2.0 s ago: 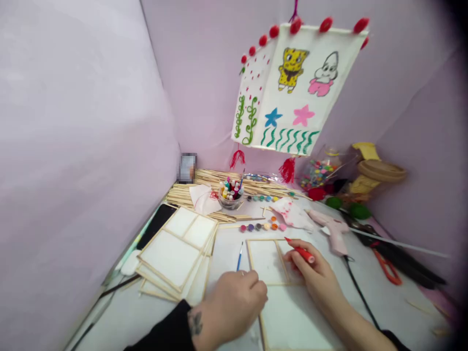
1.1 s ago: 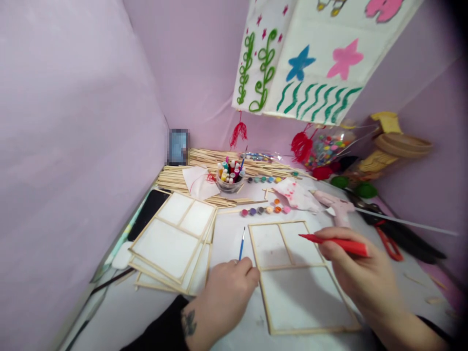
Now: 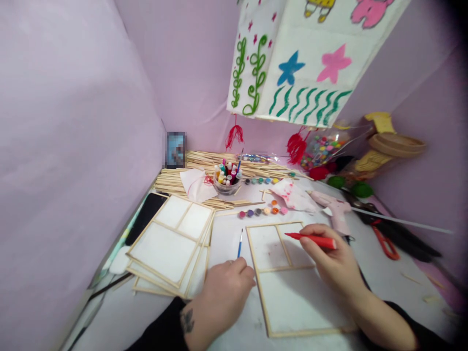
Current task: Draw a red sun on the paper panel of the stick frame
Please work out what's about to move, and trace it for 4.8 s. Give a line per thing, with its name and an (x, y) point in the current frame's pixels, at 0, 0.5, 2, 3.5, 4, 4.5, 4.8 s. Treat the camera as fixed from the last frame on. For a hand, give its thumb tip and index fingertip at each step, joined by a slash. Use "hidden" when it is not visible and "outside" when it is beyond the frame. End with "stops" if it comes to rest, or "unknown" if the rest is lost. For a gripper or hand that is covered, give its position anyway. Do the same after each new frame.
red marker pen: (313, 240) (314, 239) (277, 242) (276, 242) (276, 242) (280, 242) (298, 237)
left hand: (250, 280)/(247, 285) (247, 278)/(245, 284) (251, 289)/(261, 282) stops
right hand: (301, 236)/(301, 235) (302, 236)/(301, 233) (271, 244)/(267, 238) (271, 244)/(267, 239) (270, 244)/(267, 240) (274, 244)/(271, 240) (290, 239)/(288, 238)

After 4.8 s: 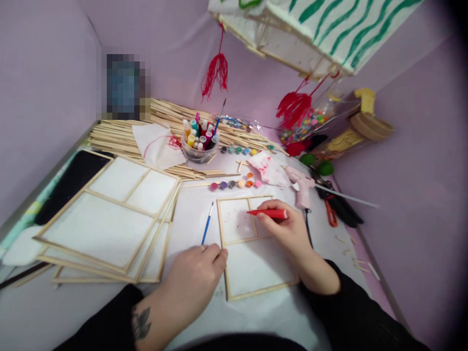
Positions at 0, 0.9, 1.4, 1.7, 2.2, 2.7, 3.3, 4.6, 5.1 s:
red marker pen: (268, 213) (259, 213) (258, 212) (258, 212) (265, 212) (250, 227) (249, 227) (265, 224) (262, 224)
right hand: (260, 215)/(259, 214) (251, 214)/(249, 213) (251, 214)/(250, 211) (251, 213)/(250, 211) (256, 216)/(254, 214) (243, 229)/(240, 227) (242, 230)/(239, 227) (256, 226)/(254, 225) (255, 226)/(253, 225)

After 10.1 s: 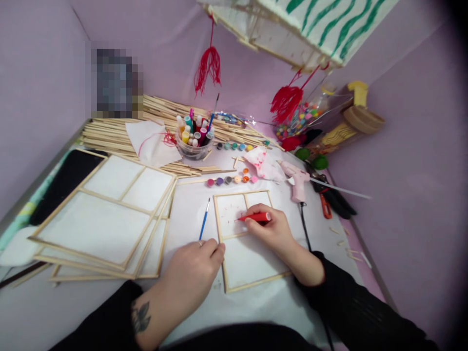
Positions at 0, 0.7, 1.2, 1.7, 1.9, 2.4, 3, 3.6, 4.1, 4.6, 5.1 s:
red marker pen: (255, 217) (256, 217) (256, 210) (255, 210) (255, 209) (257, 210) (258, 212) (257, 217) (246, 221) stops
right hand: (249, 219)/(247, 218) (251, 219)/(249, 218) (249, 213)/(246, 210) (249, 212)/(246, 210) (249, 211)/(246, 209) (250, 212)/(248, 210) (251, 214)/(250, 213) (249, 219)/(247, 218) (241, 222)/(237, 220) stops

